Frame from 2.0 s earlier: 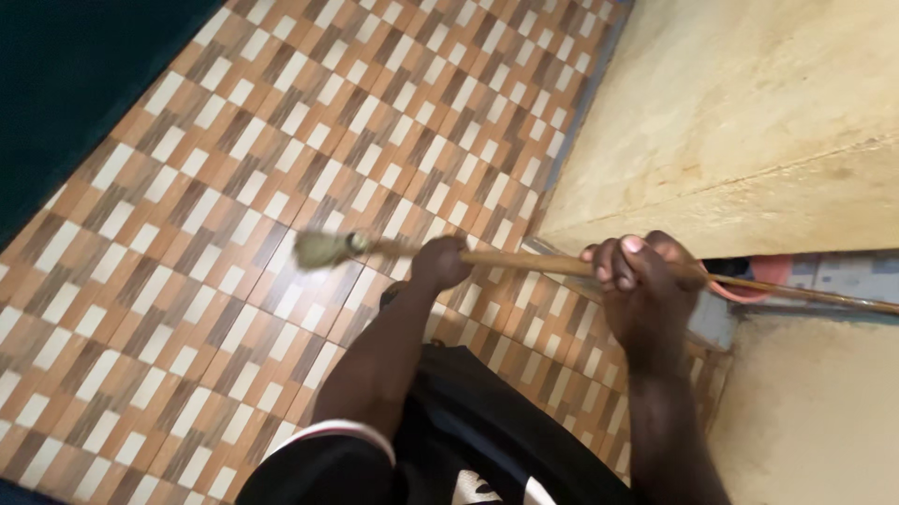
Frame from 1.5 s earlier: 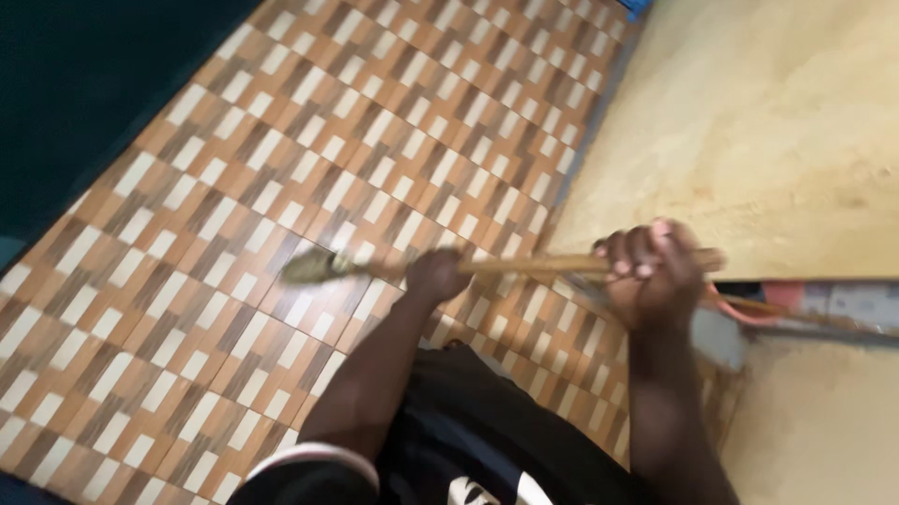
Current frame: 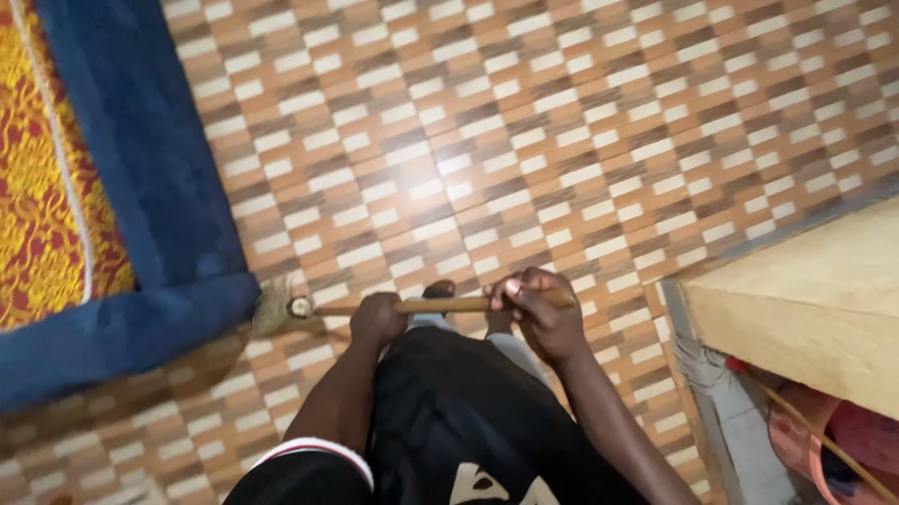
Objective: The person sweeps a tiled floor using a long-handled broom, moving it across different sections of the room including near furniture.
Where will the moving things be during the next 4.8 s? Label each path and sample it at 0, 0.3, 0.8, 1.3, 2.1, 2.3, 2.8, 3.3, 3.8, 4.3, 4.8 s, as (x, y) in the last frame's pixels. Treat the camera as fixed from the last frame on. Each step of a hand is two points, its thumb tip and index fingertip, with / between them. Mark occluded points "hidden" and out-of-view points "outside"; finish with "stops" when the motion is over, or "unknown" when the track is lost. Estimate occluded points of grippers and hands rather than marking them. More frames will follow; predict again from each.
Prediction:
long wooden-handled straw broom: (410, 306) (440, 303) (426, 347) (508, 392) (365, 390) (409, 382) (323, 370) (415, 329) (290, 304) (381, 226) (296, 213)
left hand: (406, 311)/(403, 309) (457, 295)/(446, 293) (439, 339)/(432, 334) (515, 357)/(515, 352) (391, 360)/(392, 351) (443, 350)/(439, 347) (347, 353)/(346, 350) (451, 312)/(455, 309) (323, 315)/(315, 301) (427, 229)/(419, 232) (323, 222)/(326, 222)
right hand: (511, 285)/(525, 308) (579, 332)/(584, 352) (608, 374)/(603, 409) outside outside outside (416, 461)/(422, 495) outside (375, 342)/(386, 376) (454, 360)/(461, 394) (366, 198)/(382, 228)

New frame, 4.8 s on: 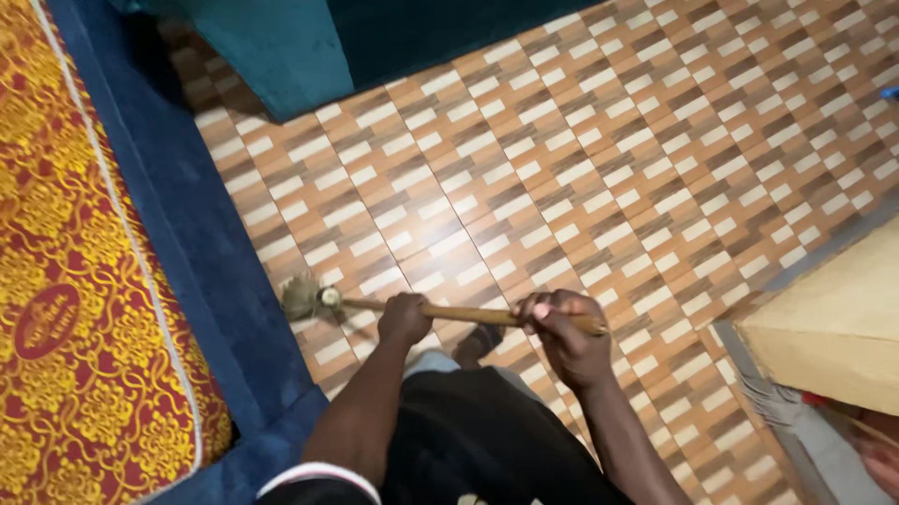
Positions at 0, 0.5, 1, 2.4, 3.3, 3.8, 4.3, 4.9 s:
long wooden-handled straw broom: (431, 311) (611, 197) (438, 247) (531, 156) (478, 100) (357, 119) (434, 47) (408, 103)
left hand: (431, 309)/(432, 307) (625, 199)/(610, 191) (438, 262)/(441, 257) (532, 180)/(534, 173) (487, 137)/(481, 139) (376, 154)/(370, 158) (448, 87)/(445, 90) (420, 142)/(415, 143)
right hand: (541, 305)/(560, 331) (895, 208)/(874, 250) (559, 201)/(570, 216) (778, 132)/(713, 177) (693, 20)/(641, 90) (465, 43)/(463, 70) outside/(600, 18) (520, 48)/(519, 72)

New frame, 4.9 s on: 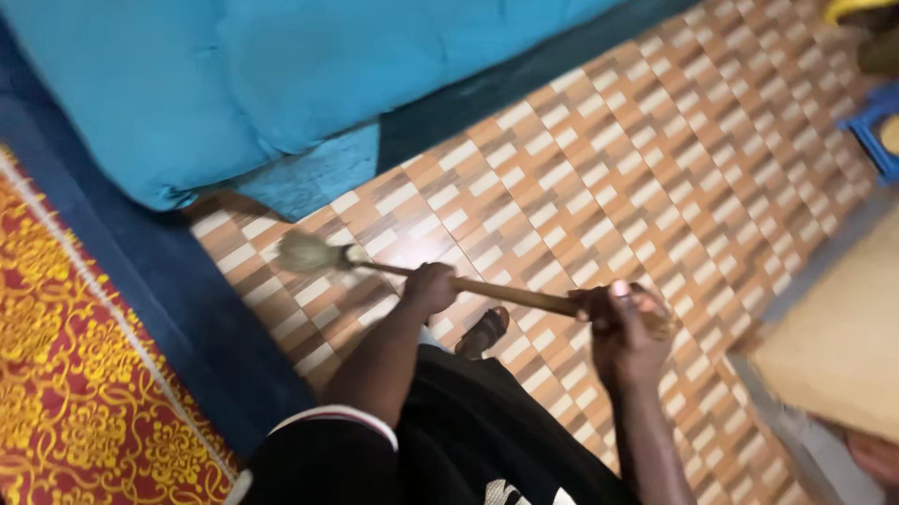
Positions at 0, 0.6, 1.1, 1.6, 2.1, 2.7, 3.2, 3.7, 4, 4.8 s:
long wooden-handled straw broom: (461, 283) (504, 296) (540, 313) (627, 386) (531, 439) outside (507, 478) outside (514, 504) (498, 457)
left hand: (461, 286)/(454, 285) (498, 299)/(489, 299) (531, 310)/(528, 310) (621, 390)/(611, 378) (564, 445)/(557, 446) outside (542, 495)/(509, 484) outside outside (542, 429)/(513, 438)
right hand: (617, 291)/(618, 320) (753, 322)/(722, 337) (718, 393)/(695, 421) (646, 498)/(668, 503) (493, 466)/(539, 467) (472, 475)/(468, 477) (464, 422)/(464, 439) outside (481, 438)/(476, 450) (464, 435)/(465, 425)

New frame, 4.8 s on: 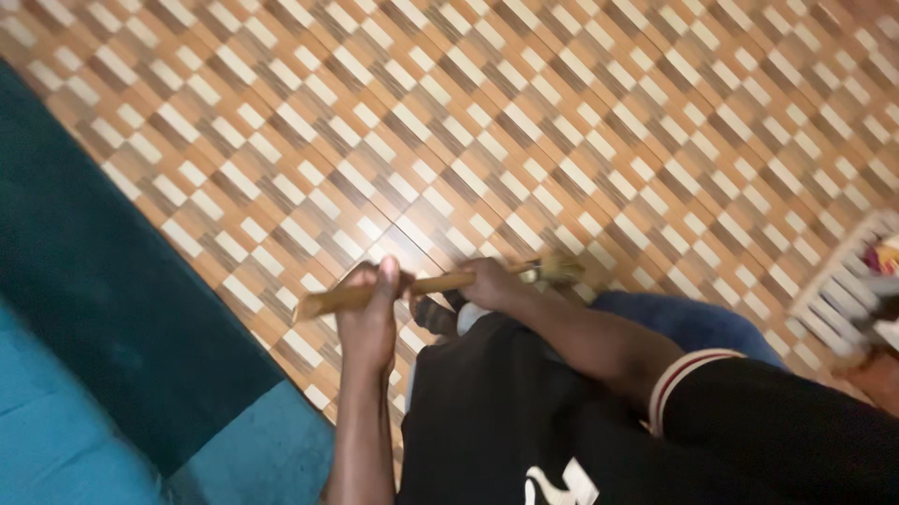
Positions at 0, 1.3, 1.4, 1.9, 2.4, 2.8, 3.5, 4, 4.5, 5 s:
long wooden-handled straw broom: (461, 279) (426, 231) (423, 225) (544, 294) (375, 269) (447, 296) (356, 266) (470, 288) (482, 208) (597, 270)
left hand: (387, 261)/(393, 289) (351, 312)/(366, 318) (337, 316)/(351, 321) (484, 282)/(489, 311) (208, 407)/(263, 398) (310, 328)/(327, 352) (121, 367)/(171, 386) (393, 310)/(381, 341) (370, 238)/(370, 265) (600, 257)/(576, 277)
right hand: (462, 287)/(456, 283) (396, 222)/(417, 229) (395, 224)/(415, 229) (513, 292)/(523, 293) (354, 266)/(372, 267) (452, 301)/(451, 294) (356, 258)/(372, 260) (461, 281)/(476, 285) (460, 217)/(465, 209) (574, 274)/(572, 264)

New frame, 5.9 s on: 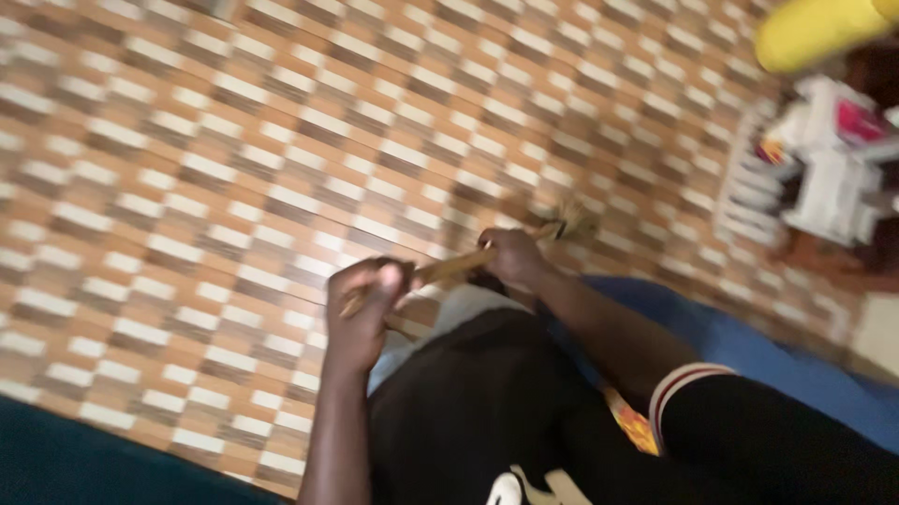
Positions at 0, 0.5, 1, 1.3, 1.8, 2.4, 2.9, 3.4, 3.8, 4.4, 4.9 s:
long wooden-handled straw broom: (485, 255) (513, 264) (278, 241) (358, 263) (349, 287) (352, 323) (327, 323) (371, 268) (430, 260) (329, 238) (500, 225)
left hand: (395, 273)/(409, 290) (449, 290)/(449, 305) (175, 371)/(205, 369) (234, 321)/(253, 324) (216, 345)/(258, 361) (243, 356)/(271, 366) (212, 389)/(229, 415) (269, 349)/(295, 352) (352, 284)/(367, 297) (300, 365)/(319, 370) (462, 246)/(462, 270)
right hand: (484, 267)/(483, 250) (522, 272)/(524, 270) (276, 233)/(286, 247) (374, 267)/(369, 258) (358, 271)/(372, 276) (355, 318)/(371, 313) (333, 313)/(334, 311) (364, 271)/(376, 256) (428, 260)/(422, 254) (327, 236)/(326, 232) (497, 230)/(491, 221)

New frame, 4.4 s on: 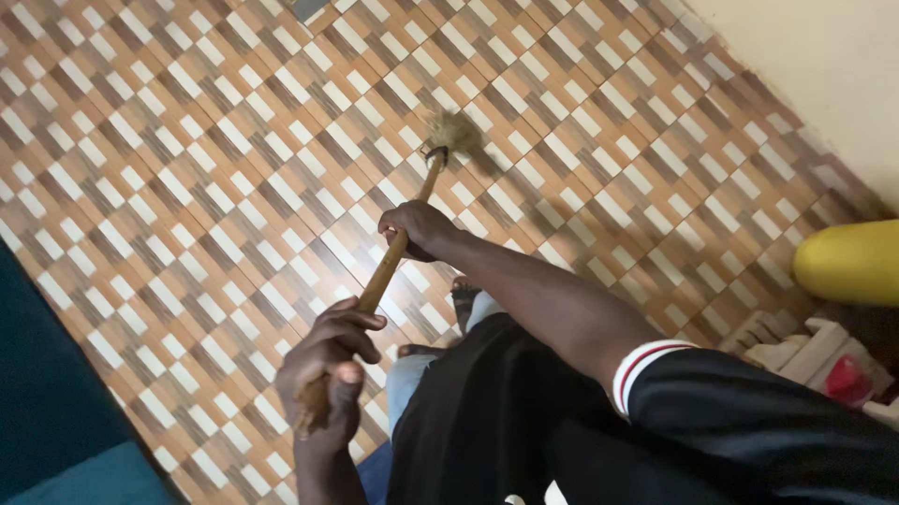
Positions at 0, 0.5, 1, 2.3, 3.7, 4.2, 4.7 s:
long wooden-handled straw broom: (400, 241) (562, 283) (470, 333) (485, 363) (573, 285) (633, 282) (519, 237)
left hand: (354, 361)/(361, 369) (531, 292)/(521, 316) (429, 472)/(439, 473) outside (513, 413)/(531, 424) (606, 308)/(611, 314) (494, 342)/(497, 348)
right hand: (389, 237)/(389, 233) (551, 285)/(547, 275) (435, 312)/(434, 306) (454, 338)/(449, 324) (545, 275)/(547, 272) (608, 272)/(618, 272) (487, 232)/(484, 231)

